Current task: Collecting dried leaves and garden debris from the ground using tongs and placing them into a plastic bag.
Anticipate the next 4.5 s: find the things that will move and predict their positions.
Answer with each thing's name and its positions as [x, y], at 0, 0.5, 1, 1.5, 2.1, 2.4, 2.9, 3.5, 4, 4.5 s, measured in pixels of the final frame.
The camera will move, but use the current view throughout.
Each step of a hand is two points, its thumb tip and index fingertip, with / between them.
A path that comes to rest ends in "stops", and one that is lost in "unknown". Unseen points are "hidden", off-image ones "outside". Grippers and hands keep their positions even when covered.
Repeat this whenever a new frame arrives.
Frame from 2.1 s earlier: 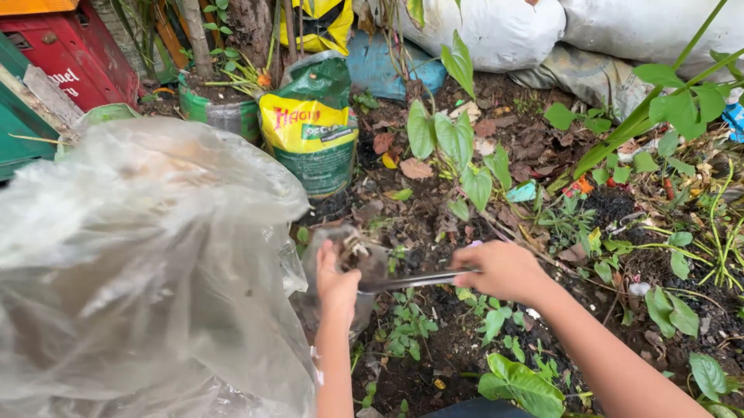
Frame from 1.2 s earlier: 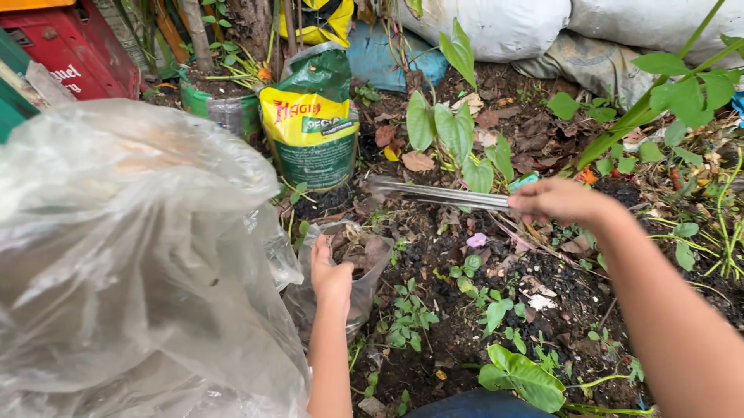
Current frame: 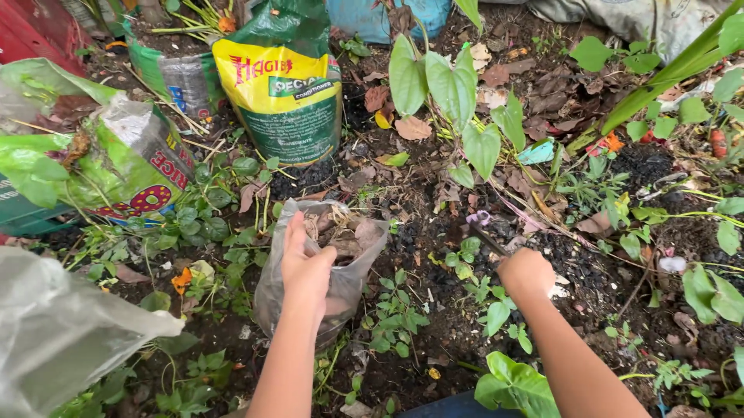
metal tongs: [493, 243] [497, 235] [504, 243] [511, 236] [517, 230] [494, 224] [387, 251] [437, 182] [392, 239] [393, 220]
small clear plastic bag of leaves: [317, 272] [320, 269] [320, 267] [319, 269] [307, 270] [302, 275] [295, 288] [300, 279] [297, 281] [302, 278]
small pink scrap: [478, 217] [478, 217] [478, 217] [470, 205] [461, 192] [422, 183] [392, 211] [353, 246] stops
left hand: [331, 251]/[300, 213] [331, 251]/[300, 213] [330, 252]/[299, 213] [329, 252]/[298, 213] [327, 250]/[297, 212] [332, 253]/[301, 214] [322, 271]/[290, 227] [298, 272]/[271, 237] stops
right hand: [503, 261]/[519, 268] [507, 254]/[535, 250] [524, 265]/[543, 254] [531, 254]/[534, 247] [564, 261]/[577, 251] [571, 256]/[570, 255] [452, 248]/[459, 235] [510, 191]/[526, 215] [432, 243]/[443, 260] [463, 238]/[466, 245]

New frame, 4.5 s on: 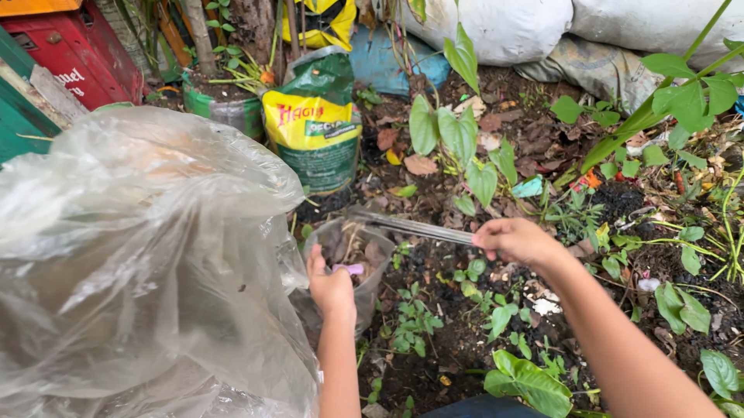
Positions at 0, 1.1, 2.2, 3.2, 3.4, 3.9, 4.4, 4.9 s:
metal tongs: [418, 229] [485, 194] [523, 254] [565, 263] [545, 263] [502, 247] [490, 244] [416, 243]
small clear plastic bag of leaves: [343, 279] [343, 281] [362, 265] [354, 264] [350, 267] [343, 279] [340, 283] [338, 282]
brown and orange dried leaf clump: hidden hidden hidden [530, 252] [508, 253] [426, 233] [380, 229] [354, 250]
left hand: [340, 273]/[319, 245] [348, 271]/[323, 239] [365, 254]/[340, 222] [369, 252]/[345, 222] [368, 253]/[344, 222] [365, 266]/[341, 232] stops
right hand: [474, 241]/[476, 248] [540, 198]/[547, 216] [524, 273]/[549, 281] [593, 287]/[590, 283] [580, 288]/[581, 282] [564, 265]/[574, 273] [560, 248]/[561, 258] [461, 244]/[471, 250]

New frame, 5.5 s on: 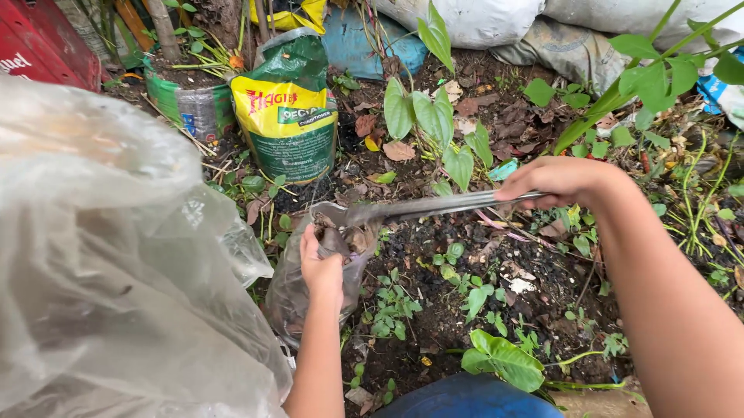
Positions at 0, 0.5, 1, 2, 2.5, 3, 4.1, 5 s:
metal tongs: [436, 207] [506, 245] [516, 245] [509, 222] [454, 190] [396, 258] [516, 263] [530, 264]
small clear plastic bag of leaves: [320, 274] [326, 267] [335, 259] [327, 257] [319, 271] [316, 280] [325, 272] [328, 268]
grey-brown dried leaf: hidden [484, 248] [484, 248] [456, 215] [378, 171] [326, 240] [344, 237] [344, 237]
left hand: [339, 261]/[312, 225] [350, 252]/[321, 217] [353, 248]/[326, 216] [348, 246]/[321, 211] [344, 257]/[318, 222] [333, 263]/[301, 231] [339, 261]/[310, 227] [340, 259]/[312, 223]
right hand: [499, 198]/[503, 206] [525, 260]/[547, 277] [523, 258]/[540, 269] [537, 249]/[549, 259] [499, 224]/[504, 229] [450, 268]/[457, 266] [534, 276]/[549, 269] [554, 282]/[563, 279]

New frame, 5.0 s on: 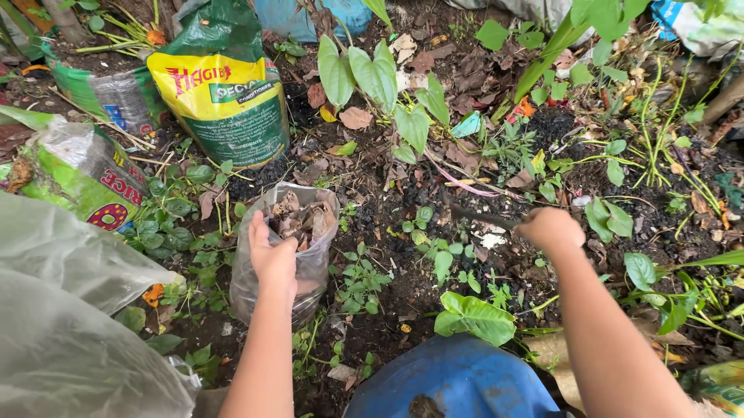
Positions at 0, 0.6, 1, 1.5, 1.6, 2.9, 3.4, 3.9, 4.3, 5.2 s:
metal tongs: [494, 219] [503, 253] [500, 255] [506, 244] [505, 237] [462, 170] [514, 240] [514, 233] [526, 236] [521, 249]
brown dried leaf piece: [482, 250] [482, 250] [487, 260] [479, 244] [476, 234] [305, 209] [305, 209] hidden hidden hidden
left hand: [294, 244]/[259, 210] [300, 243]/[266, 210] [299, 244]/[265, 210] [299, 243]/[266, 210] [299, 244]/[266, 210] [299, 237]/[261, 208] [309, 229]/[269, 200] [308, 230]/[271, 201] stops
right hand: [517, 234]/[527, 230] [518, 257]/[541, 254] [510, 258]/[526, 259] [531, 245]/[542, 243] [533, 238]/[547, 234] [492, 187]/[495, 201] [525, 259]/[542, 254] [532, 252]/[544, 251] [547, 248]/[563, 247] [551, 264]/[558, 261]

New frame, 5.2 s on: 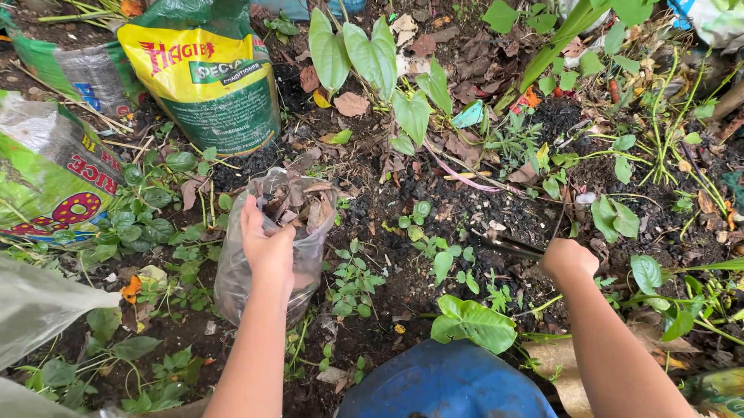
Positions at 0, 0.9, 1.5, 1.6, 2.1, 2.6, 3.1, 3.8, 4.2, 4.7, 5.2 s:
metal tongs: [517, 246] [523, 222] [411, 173] [381, 183] [357, 194] [503, 193] [480, 198] [468, 185] [471, 186] [471, 206] [424, 186]
small clear plastic bag of leaves: [274, 246] [271, 247] [262, 254] [260, 256] [263, 257] [269, 243] [278, 239] [283, 230] [288, 223] [281, 235] [262, 249]
white crumpled scrap: [488, 236] [493, 223] [343, 167] [312, 186] [302, 210] stops
small yellow leaf with dark debris: hidden hidden hidden hidden hidden hidden [461, 174] [461, 174] [451, 181] [433, 203] [344, 188]
left hand: [294, 230]/[255, 194] [291, 228]/[250, 196] [289, 235]/[245, 202] [287, 235]/[243, 204] [285, 232]/[242, 205] [293, 222]/[248, 192] [293, 220]/[251, 189] [301, 212]/[254, 183] [302, 209]/[257, 180] [300, 216]/[260, 186] [287, 232]/[243, 200]
right hand: [548, 262]/[555, 260] [555, 237]/[565, 234] [475, 186]/[480, 183] [448, 194]/[454, 192] [431, 205]/[432, 209] [515, 216]/[526, 222] [492, 221]/[509, 216] [472, 197]/[486, 201] [479, 204]/[491, 202] [499, 222]/[509, 223] [493, 201]/[491, 205]

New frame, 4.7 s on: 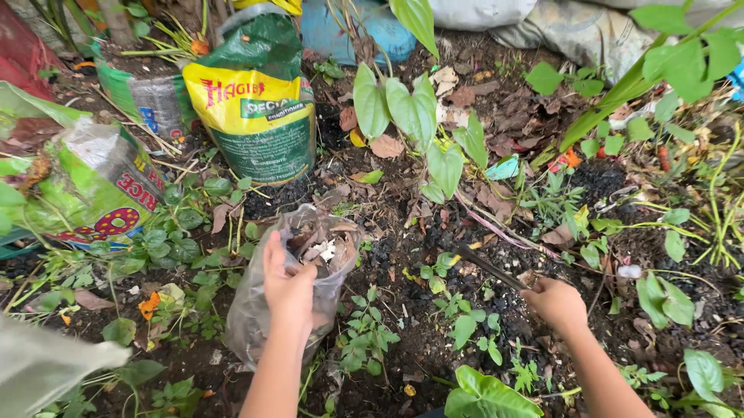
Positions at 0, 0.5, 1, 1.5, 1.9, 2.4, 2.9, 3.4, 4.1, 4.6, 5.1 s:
metal tongs: [494, 271] [443, 251] [368, 265] [379, 264] [524, 266] [553, 296] [569, 308] [592, 344] [578, 362] [582, 364] [592, 356]
small clear plastic bag of leaves: [291, 283] [269, 296] [268, 294] [268, 299] [268, 306] [276, 298] [288, 291] [290, 296] stops
small yellow leaf with dark debris: [455, 259] [365, 234] [312, 244] [321, 246] stops
left hand: [312, 267]/[278, 231] [297, 281]/[259, 243] [281, 295]/[240, 259] [275, 299]/[235, 266] [291, 293]/[257, 258] [300, 281]/[267, 243] [310, 278]/[278, 239] [317, 282]/[287, 243] [320, 286]/[291, 245] stops
right hand: [524, 293]/[536, 295] [517, 279]/[514, 282] [433, 282]/[437, 290] [466, 283]/[466, 282] [566, 289]/[587, 308] [565, 320]/[589, 328] [565, 325]/[588, 328] [622, 351]/[640, 370] [604, 374]/[629, 374] [618, 369]/[633, 371] [631, 361]/[644, 372]

